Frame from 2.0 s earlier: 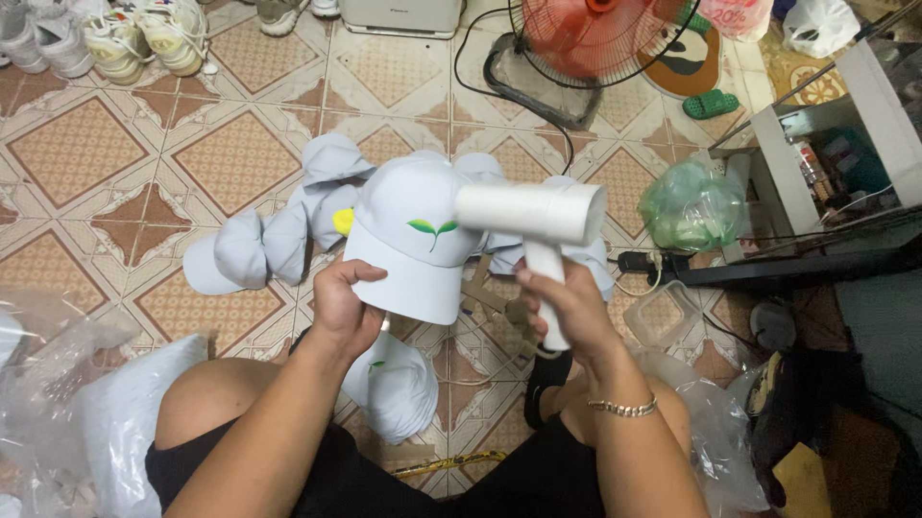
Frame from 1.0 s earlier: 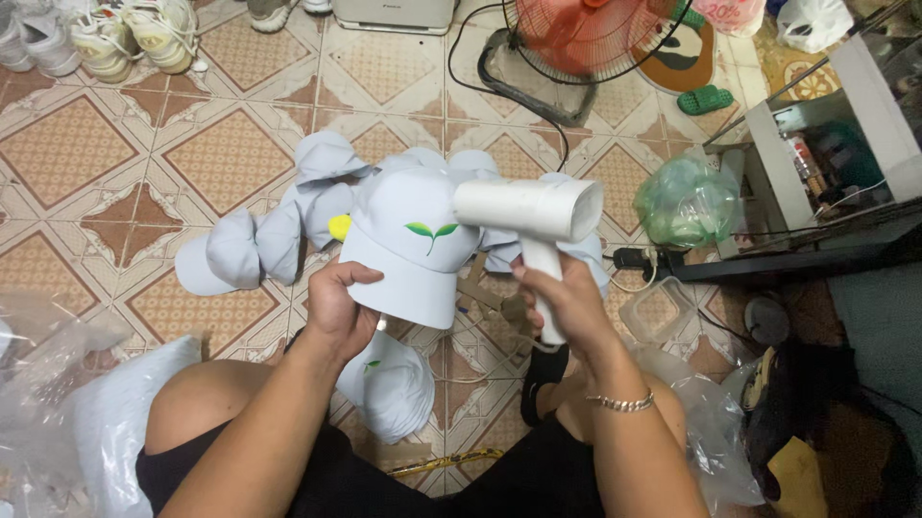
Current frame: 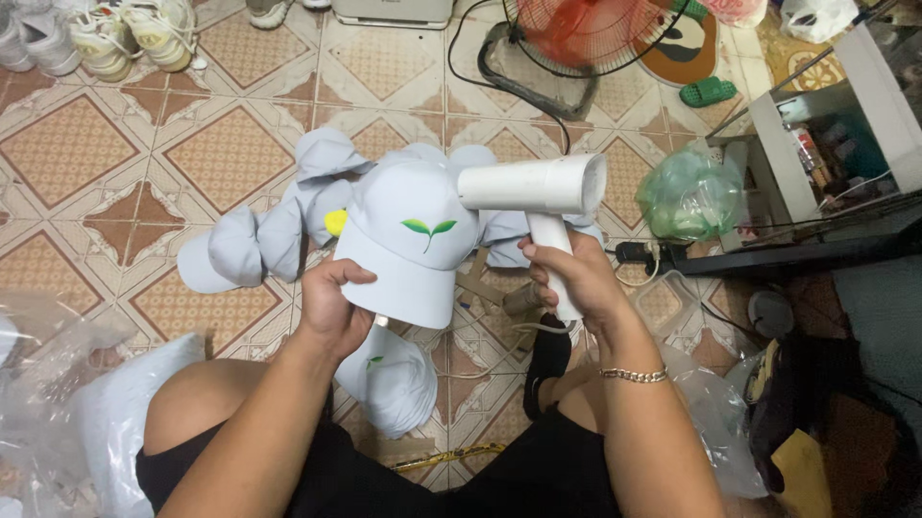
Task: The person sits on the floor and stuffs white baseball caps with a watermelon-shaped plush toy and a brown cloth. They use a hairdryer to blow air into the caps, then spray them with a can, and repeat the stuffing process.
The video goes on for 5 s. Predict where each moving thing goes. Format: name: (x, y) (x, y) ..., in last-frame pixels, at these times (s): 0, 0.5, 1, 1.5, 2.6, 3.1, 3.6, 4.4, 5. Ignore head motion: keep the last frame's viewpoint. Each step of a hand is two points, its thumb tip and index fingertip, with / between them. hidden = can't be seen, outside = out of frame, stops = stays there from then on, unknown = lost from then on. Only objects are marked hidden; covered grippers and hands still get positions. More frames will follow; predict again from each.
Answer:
white baseball cap with green sprout logo: (408, 240) (405, 242) (392, 225) (375, 211) (378, 210) (380, 209) (383, 208) (397, 209) (389, 210)
white handheld hair dryer: (537, 197) (535, 213) (518, 226) (483, 246) (485, 246) (512, 223) (494, 239) (513, 225) (479, 240)
watermelon plush toy with yellow parts: (337, 222) (335, 216) (318, 225) (301, 219) (306, 220) (306, 219) (309, 220) (346, 184) (338, 194)
left hand: (363, 274)/(388, 235) (358, 275)/(384, 235) (352, 267)/(372, 229) (350, 265)/(363, 222) (348, 267)/(364, 221) (348, 267)/(363, 219) (352, 264)/(367, 217) (396, 250)/(387, 246) (380, 245)/(386, 244)
right hand: (526, 257)/(524, 254) (536, 264)/(529, 259) (498, 283)/(503, 271) (473, 295)/(474, 290) (470, 297)/(475, 283) (481, 278)/(486, 273) (479, 287)/(488, 268) (493, 278)/(502, 276) (472, 295)/(481, 293)

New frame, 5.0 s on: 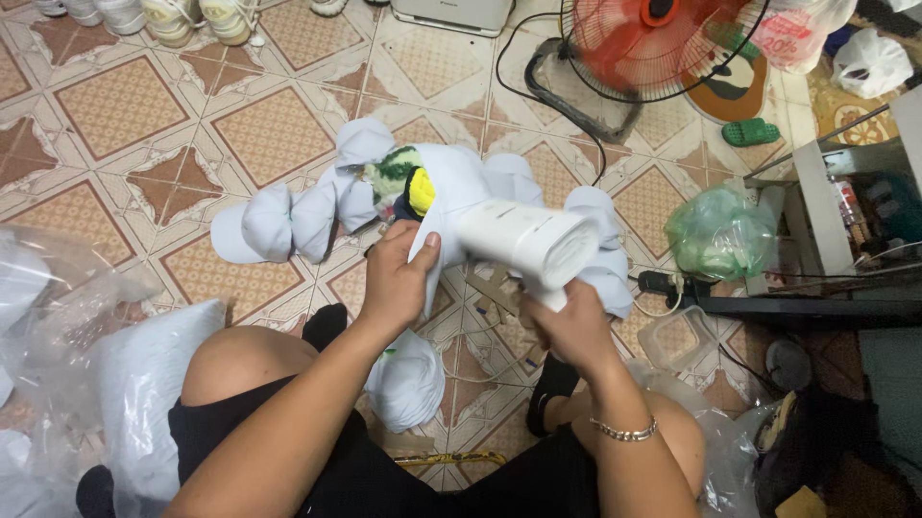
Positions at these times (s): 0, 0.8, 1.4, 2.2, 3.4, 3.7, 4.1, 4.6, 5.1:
white baseball cap with green sprout logo: (448, 204) (456, 196) (452, 207) (445, 201) (479, 240) (502, 229) (492, 222) (458, 221) (403, 193)
white handheld hair dryer: (530, 246) (530, 246) (544, 238) (526, 250) (666, 216) (659, 222) (626, 232) (584, 243) (539, 252)
watermelon plush toy with yellow parts: (402, 181) (415, 178) (406, 177) (396, 176) (422, 186) (470, 159) hidden hidden hidden
left hand: (435, 237)/(438, 237) (444, 241)/(447, 245) (433, 235)/(438, 243) (426, 230)/(431, 242) (404, 222)/(440, 216) (366, 222)/(447, 209) (424, 262)/(443, 225) (413, 238)/(437, 225) (348, 210)/(384, 197)
right hand: (517, 299)/(524, 298) (519, 297)/(528, 296) (528, 298)/(530, 290) (517, 300)/(527, 291) (604, 249)/(597, 240) (589, 250)/(593, 255) (567, 256)/(570, 257) (525, 275)/(527, 277) (515, 298)/(519, 291)

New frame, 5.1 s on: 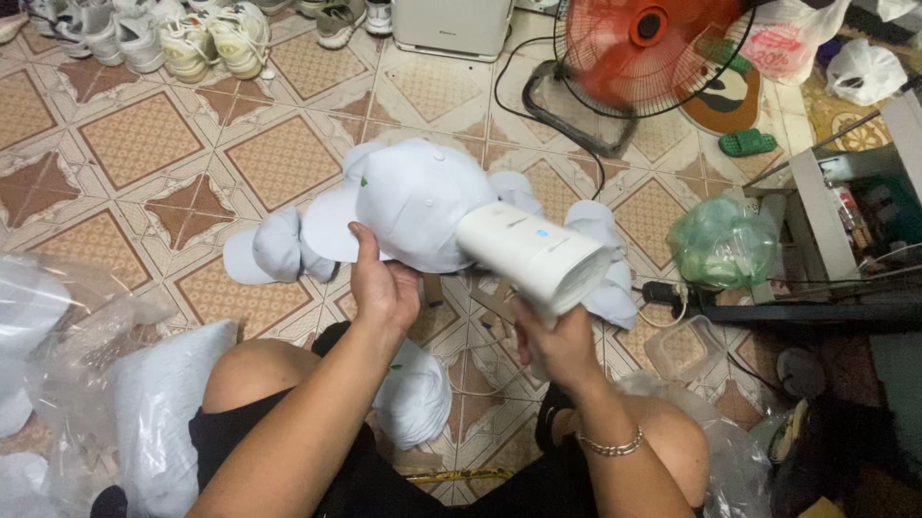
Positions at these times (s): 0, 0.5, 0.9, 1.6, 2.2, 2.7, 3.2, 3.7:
white handheld hair dryer: (536, 259) (521, 262) (528, 252) (511, 268) (534, 260) (499, 283) (552, 255) (541, 261)
left hand: (352, 225)/(386, 211) (363, 222)/(386, 213) (372, 222)/(380, 213) (369, 221)/(377, 214) stops
right hand: (515, 304)/(518, 297) (515, 298)/(520, 292) (509, 290)/(516, 288) (505, 312)/(516, 312) (506, 307)/(510, 308) (499, 317)/(507, 303) (527, 301)/(532, 296) (512, 310)/(521, 297)

